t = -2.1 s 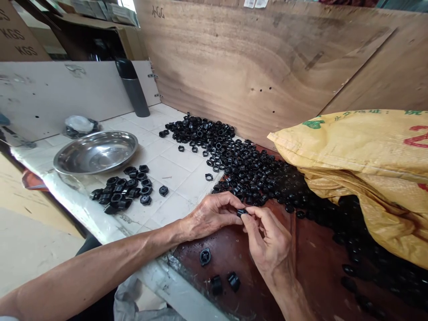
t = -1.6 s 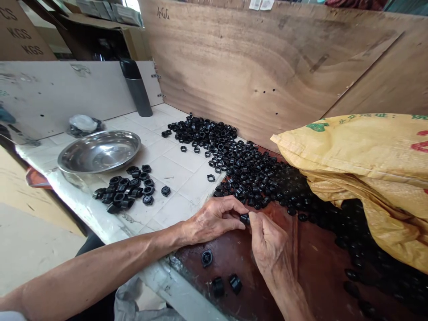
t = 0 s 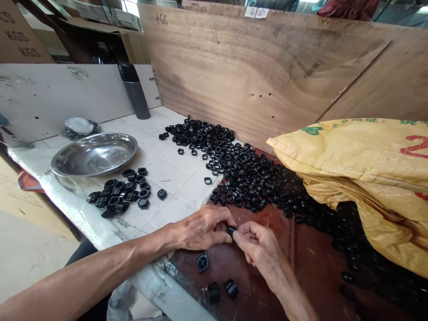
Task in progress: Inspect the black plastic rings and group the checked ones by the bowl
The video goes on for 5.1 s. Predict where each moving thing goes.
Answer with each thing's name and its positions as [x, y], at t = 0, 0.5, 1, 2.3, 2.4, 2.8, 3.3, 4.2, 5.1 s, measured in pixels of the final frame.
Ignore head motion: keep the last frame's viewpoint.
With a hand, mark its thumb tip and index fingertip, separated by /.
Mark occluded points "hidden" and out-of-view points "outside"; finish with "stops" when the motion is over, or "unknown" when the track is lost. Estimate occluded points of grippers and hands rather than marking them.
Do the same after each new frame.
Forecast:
black plastic ring: [231, 231] [226, 272] stops
black plastic ring: hidden [226, 214] [235, 213] [239, 219] [238, 215] [236, 214] [237, 217] [213, 265] [213, 265]
black plastic ring: hidden hidden hidden hidden hidden hidden hidden [226, 215] [235, 217]
left hand: [233, 240]/[234, 232] [228, 220]/[228, 213] [240, 219]/[240, 211] [243, 224]/[244, 216] [242, 220]/[242, 213] [241, 219]/[240, 212] [242, 221]/[241, 215] [228, 221]/[230, 211] [236, 225]/[237, 212]
right hand: [236, 225]/[240, 237] [250, 217]/[250, 212] [244, 217]/[242, 207] [247, 216]/[242, 214] [244, 219]/[240, 211] [239, 223]/[239, 230] [242, 218]/[240, 226] [246, 217]/[247, 209] [239, 221]/[242, 216]

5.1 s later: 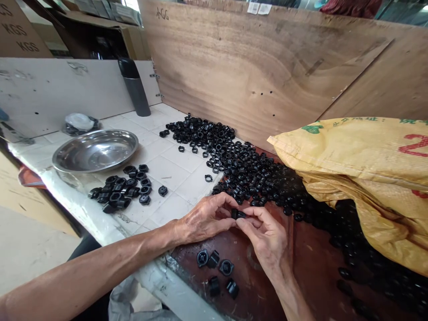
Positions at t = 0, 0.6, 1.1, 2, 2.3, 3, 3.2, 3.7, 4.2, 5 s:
black plastic ring: [235, 214] [240, 215] [239, 215] [239, 214] [239, 214] [239, 215] [239, 213] [231, 229] [225, 253] [225, 253]
left hand: [236, 222]/[238, 209] [239, 223]/[244, 213] [239, 222]/[244, 211] [241, 221]/[241, 211] [241, 220]/[240, 210] [241, 221]/[241, 211] [242, 220]/[241, 211] [230, 233]/[237, 231] [217, 201]/[214, 191] [227, 215]/[227, 203]
right hand: [239, 218]/[242, 213] [241, 217]/[241, 215] [244, 220]/[242, 216] [252, 214]/[243, 234] [243, 217]/[243, 229] [244, 216]/[241, 218] [245, 215]/[242, 217] [232, 227]/[237, 239] [253, 214]/[254, 198] [250, 223]/[247, 221]

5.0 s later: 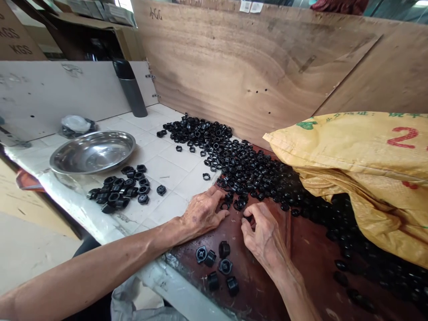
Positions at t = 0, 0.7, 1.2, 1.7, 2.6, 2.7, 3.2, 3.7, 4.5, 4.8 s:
black plastic ring: [224, 206] [233, 209] [235, 214] [236, 212] [236, 212] [235, 212] [233, 208] [235, 212] [216, 245] [206, 240]
left hand: [225, 212]/[225, 200] [230, 214]/[237, 203] [234, 219]/[239, 211] [235, 218]/[239, 209] [235, 218]/[239, 210] [235, 218]/[239, 210] [233, 213]/[236, 204] [234, 217]/[237, 210] [232, 234]/[218, 231] [232, 214]/[234, 207]
right hand: [247, 219]/[245, 218] [237, 213]/[239, 207] [237, 212]/[239, 222] [239, 212]/[237, 217] [237, 214]/[238, 223] [239, 213]/[239, 227] [237, 216]/[238, 225] [237, 214]/[238, 214] [242, 215]/[248, 220] [243, 215]/[243, 212]

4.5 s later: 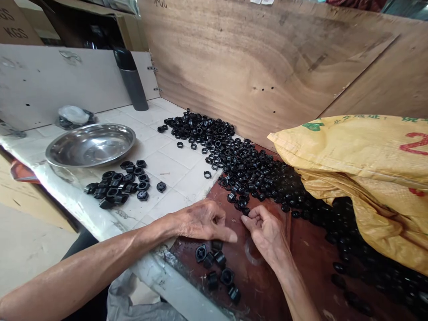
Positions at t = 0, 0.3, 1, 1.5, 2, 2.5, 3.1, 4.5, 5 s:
black plastic ring: [216, 244] [206, 239] stops
black plastic ring: hidden hidden [234, 203] [232, 213] [236, 212] [235, 211] [238, 206] [238, 207] [239, 214]
left hand: [233, 235]/[219, 231] [233, 214]/[236, 206] [230, 206]/[238, 195] [230, 217]/[235, 208] [232, 214]/[239, 210] [233, 212]/[238, 205] [239, 212]/[241, 202] [239, 216]/[239, 206] [240, 221]/[242, 210]
right hand: [243, 215]/[249, 220] [243, 215]/[243, 212] [241, 216]/[238, 205] [237, 217]/[237, 212] [241, 212]/[240, 208] [237, 210]/[240, 206] [245, 208]/[245, 202] [241, 213]/[239, 219] [245, 212]/[242, 215]

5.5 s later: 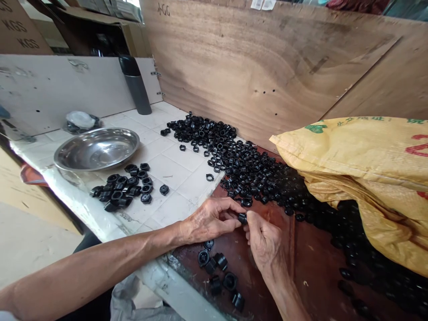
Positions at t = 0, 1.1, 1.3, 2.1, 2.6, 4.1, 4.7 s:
black plastic ring: [243, 218] [237, 215] [237, 214] [215, 252] stops
black plastic ring: hidden hidden hidden [237, 203] [237, 203] [229, 218] [237, 212]
left hand: [242, 223]/[247, 214] [241, 222]/[242, 213] [240, 221]/[241, 215] [236, 217]/[233, 214] [232, 218]/[231, 205] [227, 222]/[232, 211] [238, 221]/[237, 205]
right hand: [248, 212]/[243, 226] [241, 215]/[239, 222] [239, 217]/[240, 215] [256, 215]/[254, 199] [266, 205]/[281, 191] [248, 215]/[245, 209] [243, 218]/[240, 211]

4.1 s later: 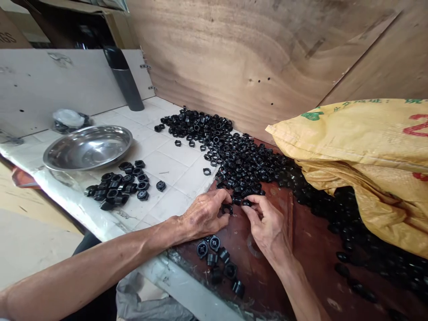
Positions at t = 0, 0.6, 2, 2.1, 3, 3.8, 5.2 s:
black plastic ring: [227, 210] [234, 204] [238, 204] [237, 204] [239, 207] [235, 201] [222, 236]
left hand: [225, 214]/[230, 203] [235, 212]/[234, 197] [238, 210]/[238, 201] [238, 209]/[238, 199] [241, 213]/[240, 202] [239, 206]/[236, 198] [228, 206]/[229, 210]
right hand: [245, 206]/[242, 201] [241, 209]/[237, 202] [241, 209]/[240, 204] [241, 209]/[239, 204] [245, 206]/[242, 199] [241, 208]/[239, 215] [241, 207]/[239, 207]

